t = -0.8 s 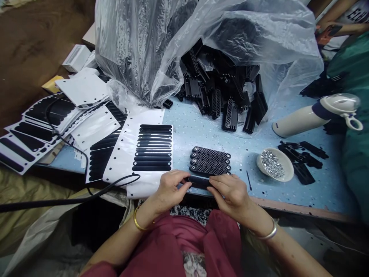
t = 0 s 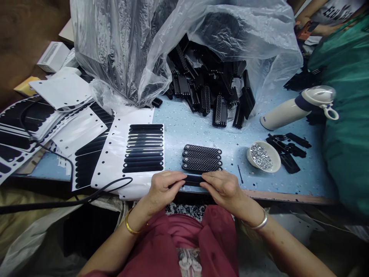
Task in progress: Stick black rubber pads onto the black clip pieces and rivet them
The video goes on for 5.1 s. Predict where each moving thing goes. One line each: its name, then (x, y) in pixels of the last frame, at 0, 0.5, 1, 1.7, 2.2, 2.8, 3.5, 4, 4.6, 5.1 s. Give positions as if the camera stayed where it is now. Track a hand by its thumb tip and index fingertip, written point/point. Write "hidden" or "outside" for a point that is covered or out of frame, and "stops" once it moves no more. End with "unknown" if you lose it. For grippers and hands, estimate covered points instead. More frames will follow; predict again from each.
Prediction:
black clip piece with rubber pad: (194, 179) (194, 180) (202, 182) (207, 180) (205, 179) stops
thin metal pick tool: (240, 174) (240, 174) (240, 174) (240, 174) (241, 175) (237, 187) (231, 187) (230, 185) (227, 186) (226, 186)
left hand: (184, 180)/(189, 178) (184, 180)/(189, 179) (184, 180)/(189, 179) (216, 191)/(224, 188) (219, 184)/(223, 181) stops
right hand: (203, 182)/(199, 179) (205, 184)/(199, 177) (216, 190)/(216, 177) (238, 184)/(237, 182) (248, 181)/(243, 186) (249, 192)/(240, 193) (243, 193)/(237, 199) (240, 191)/(237, 200) (240, 197)/(236, 203) (235, 195)/(225, 186)

